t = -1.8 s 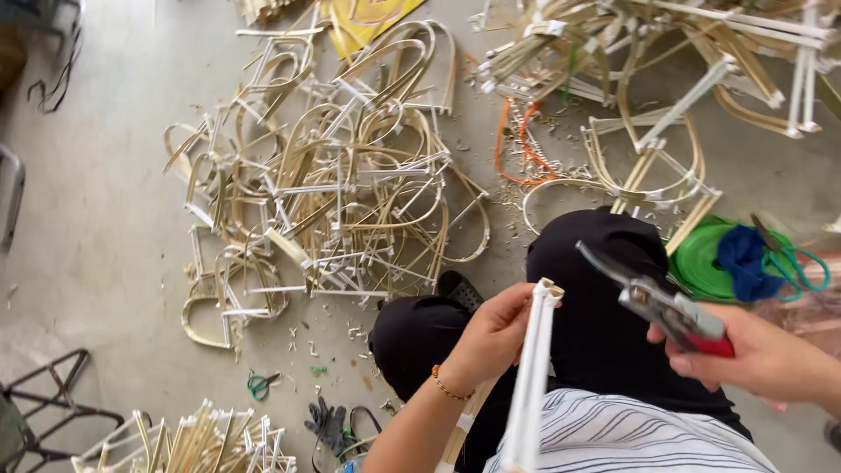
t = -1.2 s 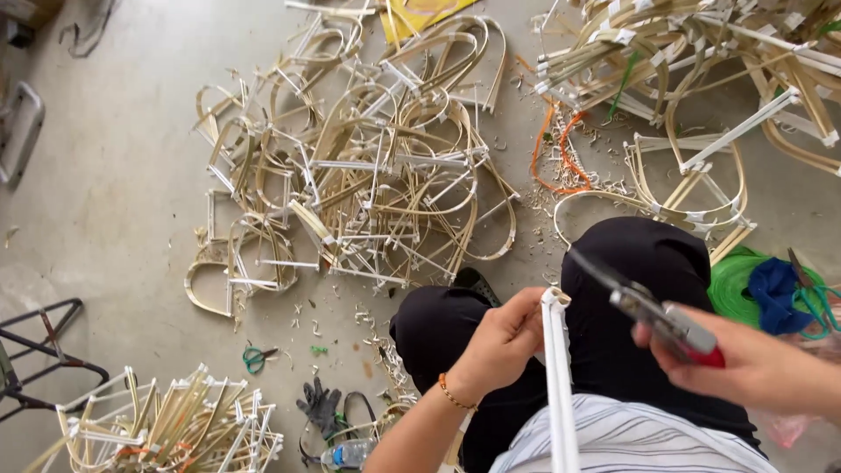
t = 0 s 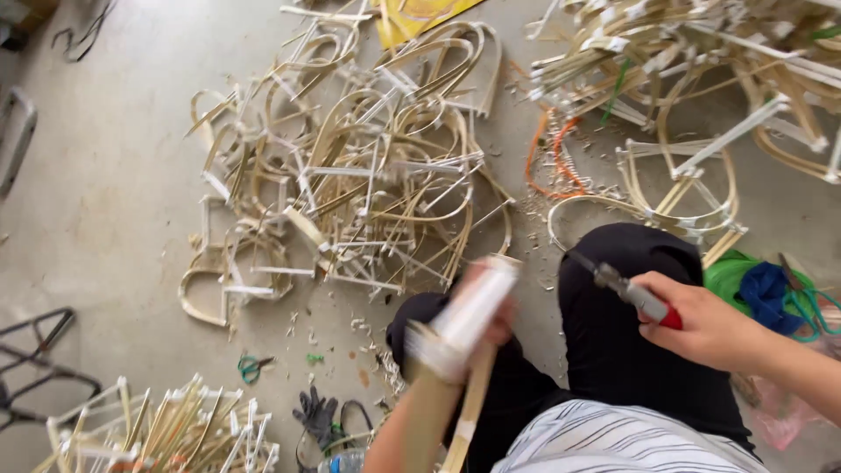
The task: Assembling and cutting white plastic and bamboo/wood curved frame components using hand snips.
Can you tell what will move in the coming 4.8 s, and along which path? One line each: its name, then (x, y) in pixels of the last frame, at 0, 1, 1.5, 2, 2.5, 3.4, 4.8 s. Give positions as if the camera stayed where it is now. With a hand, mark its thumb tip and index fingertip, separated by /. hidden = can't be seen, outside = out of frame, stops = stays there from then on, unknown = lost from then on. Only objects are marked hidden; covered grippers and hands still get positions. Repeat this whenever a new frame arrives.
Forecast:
red-handled pruning snips: (633, 293) (747, 274) stops
U-shaped bamboo frame with white crossbar: (457, 361) (389, 162) stops
U-shaped bamboo frame with white crossbar: (707, 168) (711, 163) (734, 153) (547, 263) (526, 300) (528, 304) (506, 359)
left hand: (481, 275)/(498, 278) (452, 254)/(442, 243) (466, 248)/(464, 241) (457, 240)/(472, 213) (446, 257)/(418, 231) (454, 244)/(455, 216) (597, 392)/(596, 366)
right hand: (644, 339)/(628, 302) (672, 217)/(674, 205) (799, 164)/(805, 175) (651, 275)/(672, 203) (611, 271)/(615, 215) (614, 337)/(623, 262) (624, 392)/(672, 420)

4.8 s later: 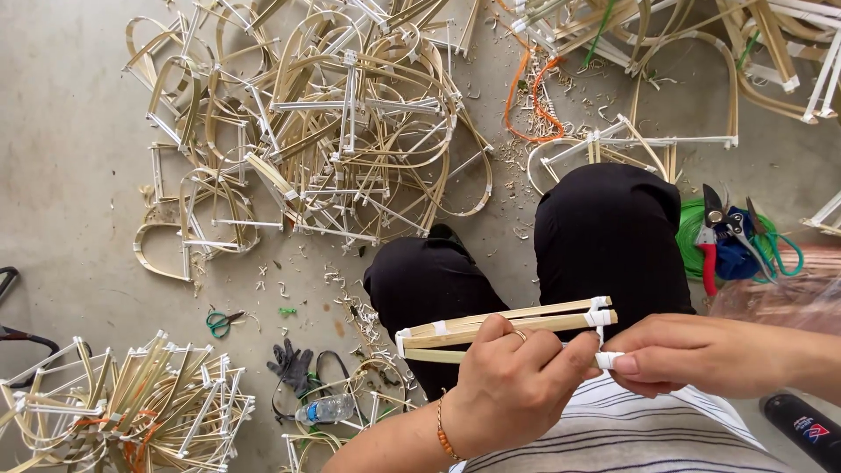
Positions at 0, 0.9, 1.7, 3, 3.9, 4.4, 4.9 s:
red-handled pruning snips: (714, 236) (702, 244) (640, 288) (562, 184) (623, 240) (696, 230) (688, 241)
U-shaped bamboo frame with white crossbar: (506, 335) (480, 292) (551, 356) (461, 283) (488, 356) (422, 276) (488, 236)
left hand: (592, 366)/(591, 338) (439, 199)/(452, 183) (543, 274)/(561, 258) (402, 246)/(363, 197) (523, 276)/(531, 283) (432, 173)/(448, 166) (411, 146)/(425, 138)
right hand: (614, 363)/(660, 390) (688, 268)/(752, 250) (678, 357)/(627, 267) (542, 250)/(540, 212) (623, 280)/(610, 240) (686, 260)/(722, 248) (685, 235)/(720, 220)

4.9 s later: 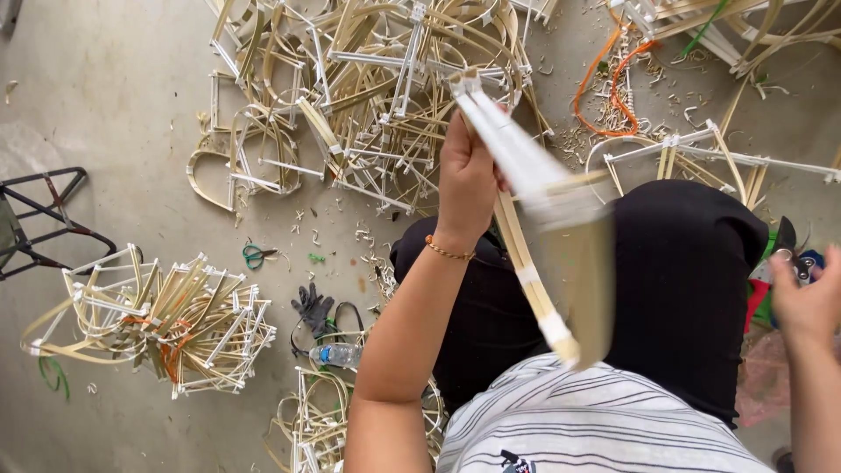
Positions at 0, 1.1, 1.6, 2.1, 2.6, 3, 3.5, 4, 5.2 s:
red-handled pruning snips: (778, 269) (830, 288) (830, 288) (830, 288) (830, 288) (830, 288) (830, 288) (830, 288) (782, 278)
U-shaped bamboo frame with white crossbar: hidden (719, 192) (720, 143) (592, 212) (754, 177) (673, 231) (700, 247) (595, 275) (564, 332)
left hand: (481, 118)/(498, 111) (373, 202)/(363, 196) (458, 208)/(449, 194) (540, 190)/(549, 174) (594, 269)/(581, 229) (588, 299)/(574, 260) (614, 338)/(593, 287) (491, 219)/(487, 188) (592, 245)/(613, 214)
right hand: (776, 262)/(827, 252) (710, 223)/(727, 214) (808, 192)/(793, 200) (750, 316)/(705, 315) (786, 216)/(765, 251) (764, 204)/(736, 182) (746, 218)/(718, 201) (677, 305)/(674, 273) (750, 291)/(840, 284)

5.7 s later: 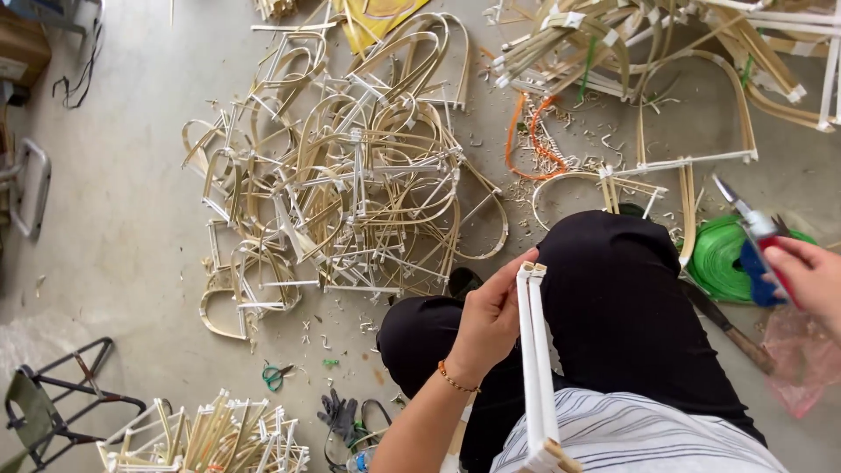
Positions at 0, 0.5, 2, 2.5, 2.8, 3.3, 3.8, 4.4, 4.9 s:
red-handled pruning snips: (760, 234) (610, 330) (494, 248) (611, 279) (760, 252) (746, 296) (746, 296) (746, 296) (756, 250)
U-shaped bamboo frame with white crossbar: (528, 381) (528, 401) (482, 383) (502, 393) (516, 372) (504, 365) (488, 381) (544, 354) (430, 334)
left hand: (523, 285)/(531, 253) (507, 315)/(522, 298) (426, 337)/(429, 292) (481, 288)/(495, 296) (446, 279)/(455, 249) (532, 385)/(533, 385) (562, 414)/(555, 401) (561, 387)/(542, 337) (472, 253)/(496, 248)
right hand: (766, 258)/(778, 248) (644, 383)/(603, 300) (514, 300)/(504, 262) (639, 307)/(633, 247) (751, 280)/(793, 262) (690, 253)/(695, 246) (607, 391)/(593, 388) (694, 233)/(701, 225) (745, 279)/(802, 256)

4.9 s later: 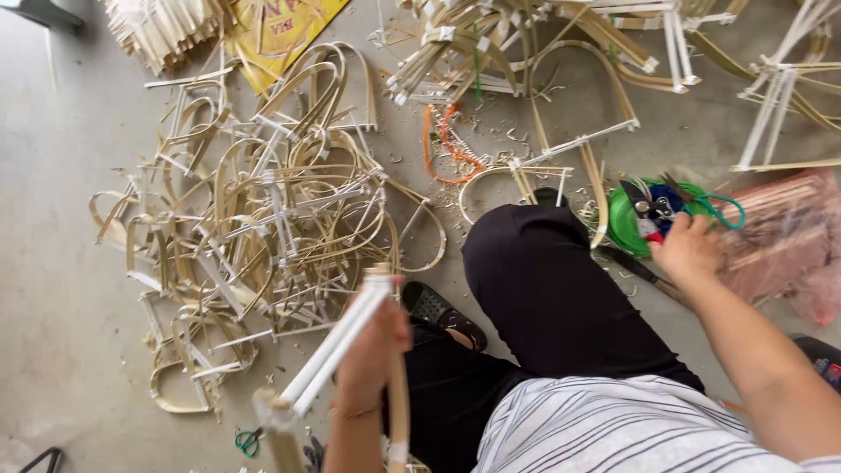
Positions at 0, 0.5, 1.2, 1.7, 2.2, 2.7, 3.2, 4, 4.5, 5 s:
red-handled pruning snips: (648, 221) (616, 242) (536, 336) (526, 294) (638, 210) (643, 253) stops
U-shaped bamboo frame with white crossbar: (348, 388) (468, 410) (504, 403) (503, 399) (224, 282) stops
U-shaped bamboo frame with white crossbar: (559, 194) (559, 194) (559, 194) (559, 194) (559, 194) (561, 201) (568, 198) (383, 361) (463, 327) (458, 336)
left hand: (376, 294)/(402, 282) (453, 328)/(460, 302) (450, 352)/(455, 326) (455, 337)/(463, 315) (274, 320)/(255, 313) (413, 264)/(405, 254) (424, 261)/(418, 253) (408, 288)/(422, 280) (408, 382)/(384, 365) (423, 391)/(405, 370)
right hand: (651, 246)/(690, 215) (640, 291)/(610, 260) (583, 371)/(525, 298) (557, 315)/(538, 290) (637, 242)/(669, 210) (583, 230)/(594, 211) (586, 190)/(574, 191) (555, 381)/(516, 379) (568, 241)/(536, 212) (579, 233)/(545, 211)

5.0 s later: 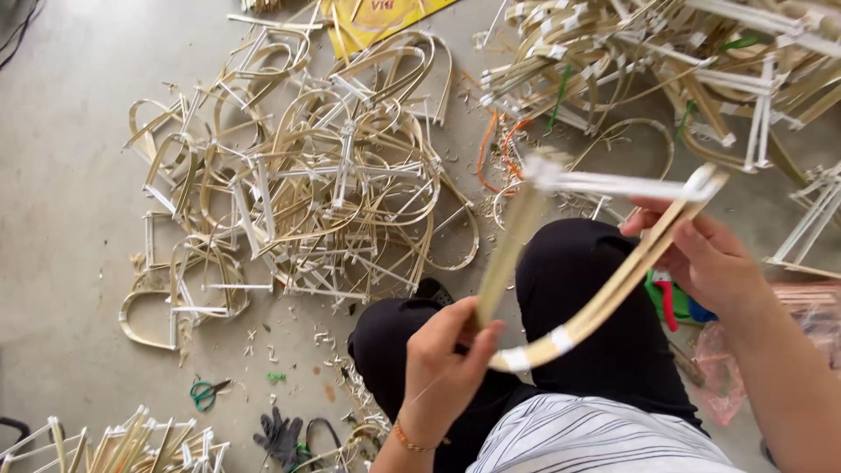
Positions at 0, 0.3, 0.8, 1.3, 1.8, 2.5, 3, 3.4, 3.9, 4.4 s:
red-handled pruning snips: (665, 292) (665, 292) (665, 292) (665, 292) (665, 292) (620, 338) (611, 338) (591, 325) (651, 238) (709, 294)
U-shaped bamboo frame with white crossbar: (585, 263) (555, 315) (537, 312) (552, 306) (572, 329) (556, 360) (548, 380) (544, 378) (343, 313) hidden
left hand: (501, 327)/(487, 303) (479, 295)/(469, 270) (449, 272)/(452, 254) (521, 271)/(533, 243) (537, 279)/(554, 292) (537, 309)/(552, 297) (527, 317)/(539, 304) (519, 314)/(528, 303) (306, 256)/(329, 254) (437, 239)/(433, 231)
right hand: (674, 229)/(636, 206) (655, 262)/(616, 253) (643, 317)/(617, 286) (541, 276)/(530, 270) (656, 304)/(709, 271) (652, 400)/(611, 318) (641, 395)/(594, 308) (607, 363)/(578, 304) (654, 290)/(640, 255) (711, 322)/(733, 300)

